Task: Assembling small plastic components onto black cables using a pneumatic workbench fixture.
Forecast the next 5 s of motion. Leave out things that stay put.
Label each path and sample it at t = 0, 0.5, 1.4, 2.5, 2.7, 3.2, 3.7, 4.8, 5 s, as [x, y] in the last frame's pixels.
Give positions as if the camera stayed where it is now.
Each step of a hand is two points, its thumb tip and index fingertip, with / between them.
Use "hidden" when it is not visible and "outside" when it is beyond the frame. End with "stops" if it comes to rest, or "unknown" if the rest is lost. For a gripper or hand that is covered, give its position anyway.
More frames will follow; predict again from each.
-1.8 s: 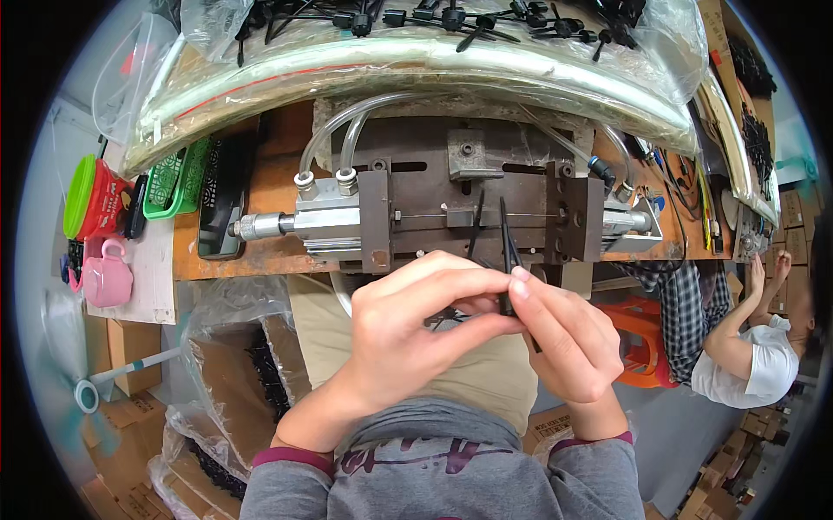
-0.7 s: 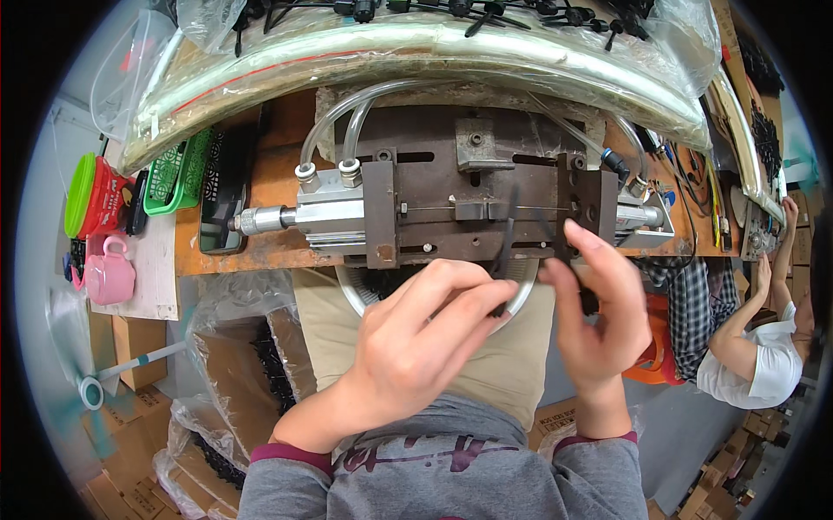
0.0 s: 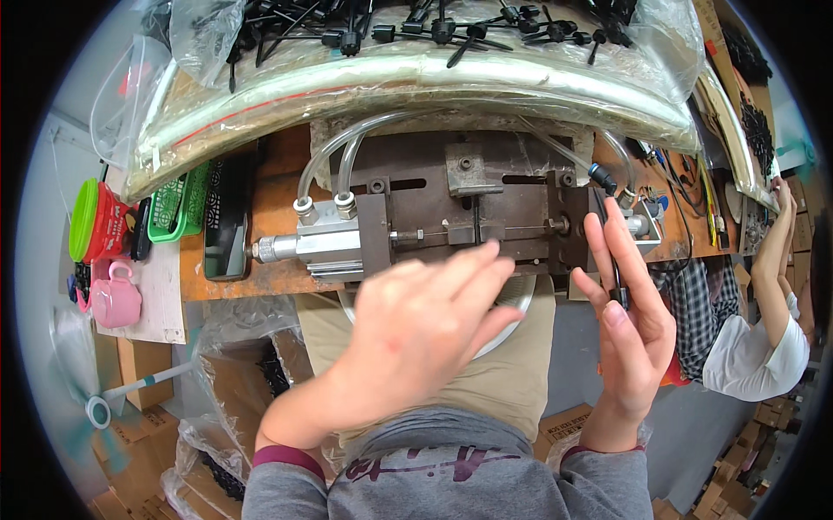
black plastic stem with knob: [613, 260] [486, 230] hidden hidden hidden hidden hidden hidden hidden
black plastic stem with knob: [466, 44] [470, 43] [464, 217] [495, 307] hidden hidden hidden hidden hidden
bunch of black plastic stems: hidden hidden [533, 27] [665, 103] [597, 259] [586, 280] [539, 309] [579, 275] [612, 250]
black plastic stem with knob: hidden hidden hidden hidden [486, 300] [477, 222] [480, 251] hidden hidden
black plastic stem with knob: hidden hidden hidden hidden hidden hidden hidden [535, 335] [500, 277]
left hand: [497, 304]/[496, 267] [453, 41]/[445, 16] [466, 312]/[471, 287] [491, 321]/[441, 190] [461, 331]/[463, 258] [478, 309]/[479, 285] [511, 352]/[520, 321] [487, 388]/[506, 363] [484, 365]/[490, 338]
right hand: [608, 299]/[615, 223] [486, 314]/[496, 297] [562, 29]/[528, 0] [669, 99]/[640, 100] [592, 273]/[571, 265] [580, 274]/[571, 267] [524, 309]/[523, 309] [576, 269]/[568, 269] [600, 258]/[600, 242]

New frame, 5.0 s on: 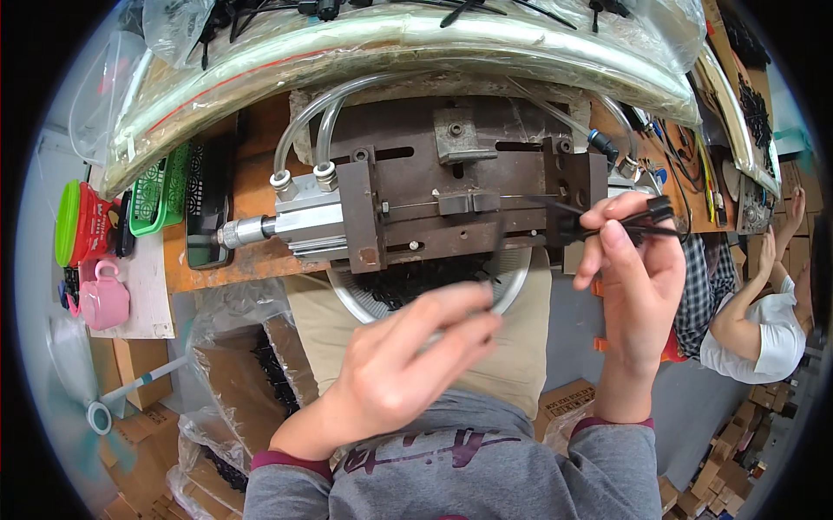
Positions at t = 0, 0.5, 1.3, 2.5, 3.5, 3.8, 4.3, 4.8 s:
bunch of black plastic stems: [618, 221] [594, 262] [622, 271] [553, 264] hidden hidden hidden hidden
black plastic stem with knob: [497, 250] [469, 186] hidden hidden hidden hidden hidden hidden
black plastic stem with knob: hidden hidden hidden hidden [586, 273] [547, 258] [465, 184] hidden
black plastic stem with knob: hidden [469, 9] [469, 9] [469, 9] [469, 9] outside outside [434, 96]
left hand: [483, 345]/[489, 316] [476, 280]/[477, 254] [470, 289]/[474, 266] [494, 350]/[525, 323] [501, 140]/[503, 90] outside outside [447, 216]/[475, 143]
right hand: [606, 229]/[605, 212] [568, 275]/[580, 265] [612, 264]/[615, 250] [557, 248]/[549, 207] [569, 299]/[565, 244] [520, 308]/[536, 278] [472, 276]/[475, 258] [484, 190]/[513, 134]

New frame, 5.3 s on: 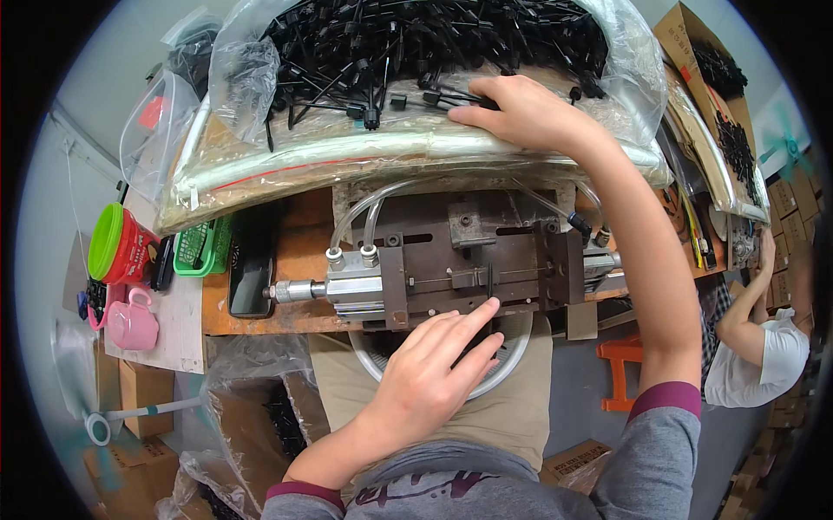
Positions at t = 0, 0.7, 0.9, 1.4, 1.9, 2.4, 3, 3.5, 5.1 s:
black plastic stem with knob: [491, 282] [474, 262] [475, 270] hidden hidden hidden hidden hidden hidden
bunch of black plastic stems: [471, 100] [564, 176] [518, 266] [548, 315] [559, 326] [586, 340] [564, 341] [557, 332] hidden
black plastic stem with knob: hidden hidden hidden [458, 293] [473, 267] [475, 275] hidden hidden hidden
left hand: [487, 365]/[493, 336] [478, 340]/[477, 319] [494, 344]/[480, 300] [437, 342]/[444, 305] [478, 340]/[476, 322] [503, 357]/[504, 320] [485, 357]/[482, 329] [486, 352]/[489, 326] [461, 358]/[460, 332]
right hand: [449, 118]/[478, 106] [540, 174]/[541, 199] [515, 295]/[535, 287] [525, 332]/[536, 312] [551, 292]/[548, 323] [572, 323]/[587, 323] [586, 315]/[553, 330] [568, 310]/[543, 331] [343, 100]/[353, 68]

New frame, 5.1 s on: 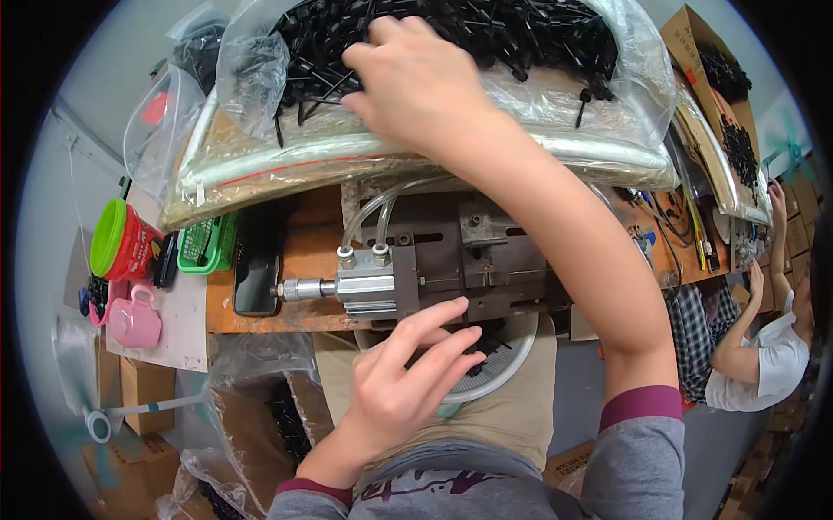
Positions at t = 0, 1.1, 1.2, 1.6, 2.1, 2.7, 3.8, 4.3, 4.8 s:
bunch of black plastic stems: hidden [540, 98] [546, 84] [574, 120] [547, 295] [566, 294] hidden hidden hidden
bunch of black plastic stems: hidden hidden hidden hidden hidden hidden [545, 99] [533, 80] [595, 101]
left hand: [471, 359]/[471, 333] [490, 340]/[486, 320] [490, 339]/[486, 319] [500, 334]/[494, 292] [480, 359]/[488, 332] [492, 344]/[497, 316] [493, 351]/[491, 330] [488, 344]/[485, 326] [494, 341]/[489, 322]
right hand: [354, 98]/[365, 66] [520, 106]/[522, 91] [528, 93]/[530, 80] [568, 98]/[555, 116] [539, 298]/[524, 284] [555, 298]/[559, 297] [552, 115]/[539, 93] [536, 101]/[522, 77] [564, 86]/[575, 95]

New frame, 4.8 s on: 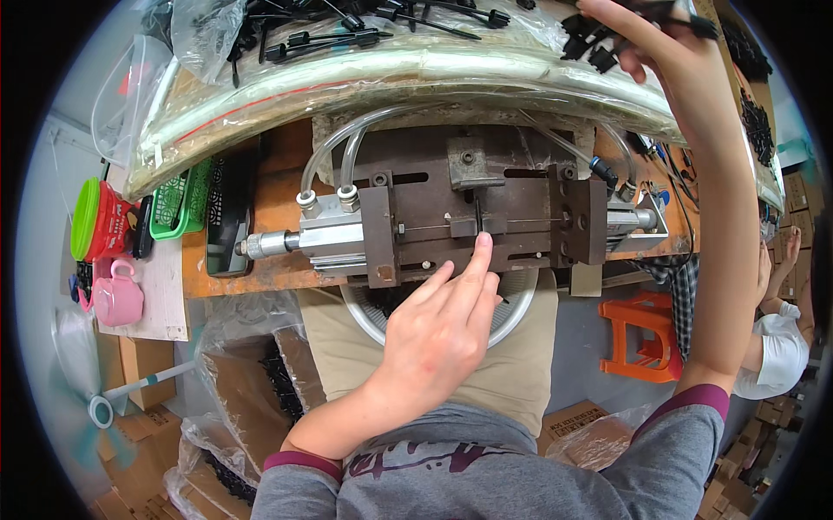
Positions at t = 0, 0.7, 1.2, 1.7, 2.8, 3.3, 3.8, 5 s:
bunch of black plastic stems: [622, 29] [591, 222] [593, 268] [589, 281] [590, 294] [571, 299] [620, 280] [602, 307]
black plastic stem with knob: hidden hidden hidden hidden hidden [543, 302] [481, 211] hidden
left hand: [492, 299]/[486, 278] [501, 309]/[503, 271] [479, 317]/[487, 290] [481, 300]/[498, 266] [481, 300]/[486, 272] [503, 354]/[534, 327] [478, 299]/[484, 274] [478, 311]/[485, 286]
right hand: [585, 6]/[597, 20] [586, 187]/[572, 191] [590, 239]/[578, 239] [595, 244]/[577, 252] [583, 266]/[572, 269] [547, 279]/[539, 277] [608, 283]/[611, 258] [577, 296]/[593, 281]

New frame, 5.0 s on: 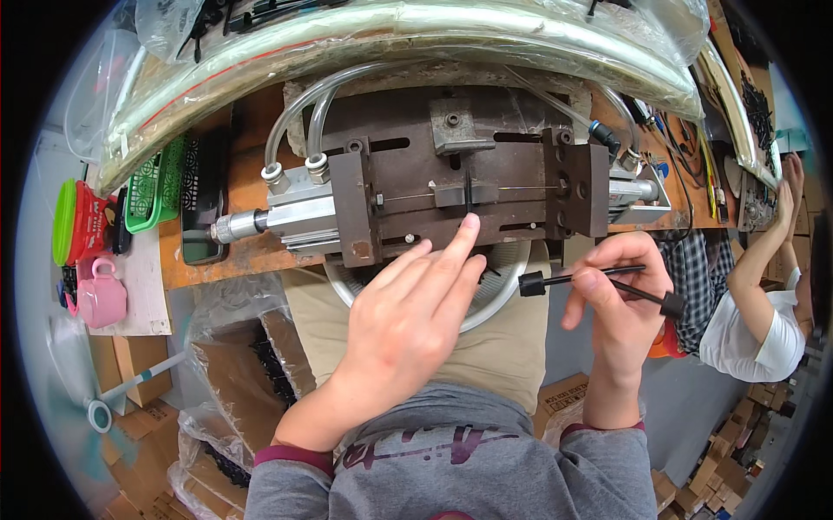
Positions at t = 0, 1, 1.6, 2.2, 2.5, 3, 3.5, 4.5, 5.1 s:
black plastic stem with knob: hidden [638, 236] [512, 235] [464, 183] [467, 178] hidden hidden hidden hidden
black plastic stem with knob: hidden hidden hidden hidden [404, 56] [457, 181] [465, 174] hidden hidden
bunch of black plastic stems: hidden hidden hidden hidden hidden outside outside [535, 168] [600, 226]
black plastic stem with knob: hidden hidden hidden hidden hidden hidden hidden [491, 226] [472, 202]
left hand: [467, 288]/[473, 261] [467, 279]/[470, 253] [411, 134]/[403, 92] outside [404, 112]/[400, 55] [459, 289]/[464, 258] [470, 271]/[470, 249] [459, 287]/[466, 218] [479, 293]/[482, 262]
right hand: [574, 270]/[591, 254] [697, 244]/[599, 209] [511, 292]/[515, 268] [483, 276]/[480, 257] [490, 271]/[485, 256] outside outside [530, 175]/[525, 143] [589, 217]/[589, 176]

